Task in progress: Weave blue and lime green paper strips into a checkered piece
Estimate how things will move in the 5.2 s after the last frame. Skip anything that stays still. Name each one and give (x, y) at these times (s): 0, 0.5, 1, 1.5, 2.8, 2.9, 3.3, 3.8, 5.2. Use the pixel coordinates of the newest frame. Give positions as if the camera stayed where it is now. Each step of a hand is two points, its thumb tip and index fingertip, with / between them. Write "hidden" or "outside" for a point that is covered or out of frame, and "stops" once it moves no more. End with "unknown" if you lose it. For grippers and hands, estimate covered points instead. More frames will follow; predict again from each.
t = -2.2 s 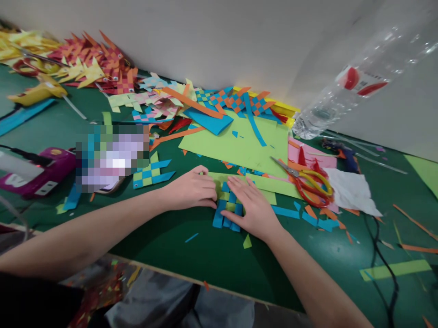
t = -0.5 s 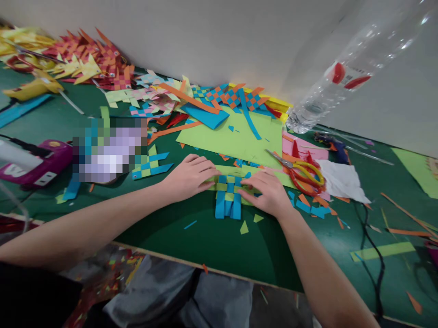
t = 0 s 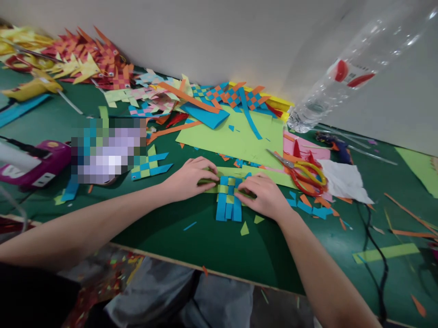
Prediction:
blue and lime green woven paper piece: (229, 191) (229, 192) (235, 195) (230, 176) (235, 183) (235, 183) (233, 186) (231, 186) (221, 184)
left hand: (215, 184)/(218, 183) (219, 181)/(227, 173) (226, 189)/(238, 192) (221, 178)/(215, 183) (223, 190)/(228, 183) (223, 190)/(230, 183) (224, 193)/(229, 183) (223, 194)/(224, 187) (214, 177)/(213, 177)
right hand: (237, 193)/(239, 193) (239, 192)/(238, 191) (249, 180)/(245, 187) (253, 183)/(242, 168) (248, 176)/(249, 170) (250, 176)/(250, 169) (244, 182)/(238, 176) (245, 181)/(239, 172) (230, 201)/(224, 194)

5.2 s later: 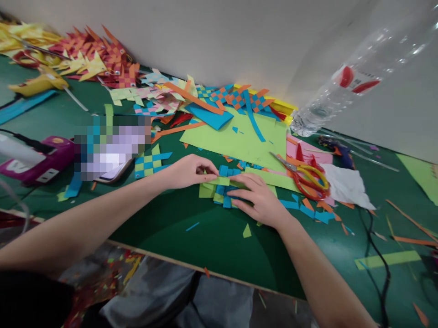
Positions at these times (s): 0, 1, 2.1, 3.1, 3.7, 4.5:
left hand: (219, 178)/(217, 178) (206, 179)/(201, 179) (209, 177)/(206, 181) (216, 182)/(211, 185) (209, 191)/(211, 181) (211, 188)/(205, 187)

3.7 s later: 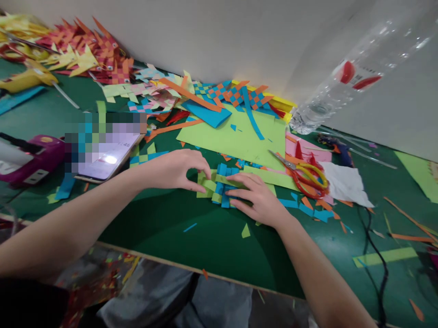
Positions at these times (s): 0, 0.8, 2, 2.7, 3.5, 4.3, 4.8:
left hand: (206, 191)/(209, 181) (209, 188)/(203, 187) (213, 189)/(207, 186) (217, 192)/(215, 186) (222, 203)/(226, 191) stops

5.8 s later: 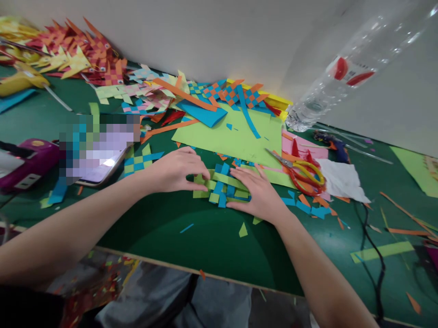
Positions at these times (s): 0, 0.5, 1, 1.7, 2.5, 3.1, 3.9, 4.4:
left hand: (208, 189)/(207, 180) (209, 188)/(210, 184) (209, 189)/(209, 187) (213, 189)/(212, 186) (207, 191)/(206, 184) (207, 190)/(209, 188) (210, 191)/(209, 191) (209, 191)/(207, 192)

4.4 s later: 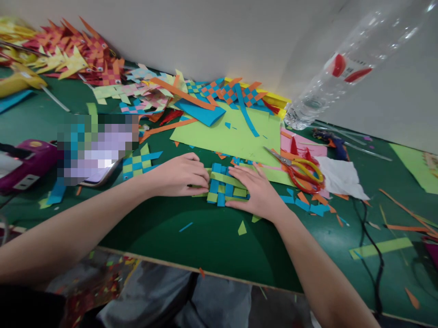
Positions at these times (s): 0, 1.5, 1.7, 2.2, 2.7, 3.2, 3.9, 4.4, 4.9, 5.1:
left hand: (208, 190)/(206, 191) (215, 185)/(217, 181) (216, 191)/(216, 181) (215, 196)/(216, 180) (216, 196)/(216, 181) (215, 195)/(215, 181) (214, 194)/(214, 180) (214, 194)/(217, 181) (212, 174)/(217, 167) (208, 168)/(213, 165)
right hand: (226, 205)/(227, 172) (243, 191)/(233, 176) (244, 184)/(236, 169) (230, 186)/(224, 180) (223, 181)/(221, 169) (221, 182)/(221, 178) (221, 193)/(221, 187) (243, 187)/(240, 183) (235, 186)/(232, 180) (231, 190)/(226, 181)

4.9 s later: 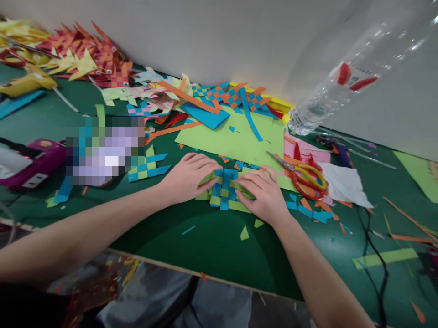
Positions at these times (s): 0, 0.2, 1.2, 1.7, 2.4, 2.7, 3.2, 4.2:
left hand: (216, 178)/(221, 171) (213, 172)/(217, 168) (217, 174)/(224, 175) (221, 205)/(226, 180) (218, 209)/(220, 183) (218, 209)/(220, 184) (217, 179)/(213, 171) (214, 179)/(220, 172)
right hand: (238, 191)/(235, 184) (235, 195)/(230, 185) (236, 191)/(229, 184) (228, 220)/(230, 192) (230, 213)/(234, 193) (230, 213)/(234, 192) (231, 210)/(232, 192) (224, 211)/(224, 194)

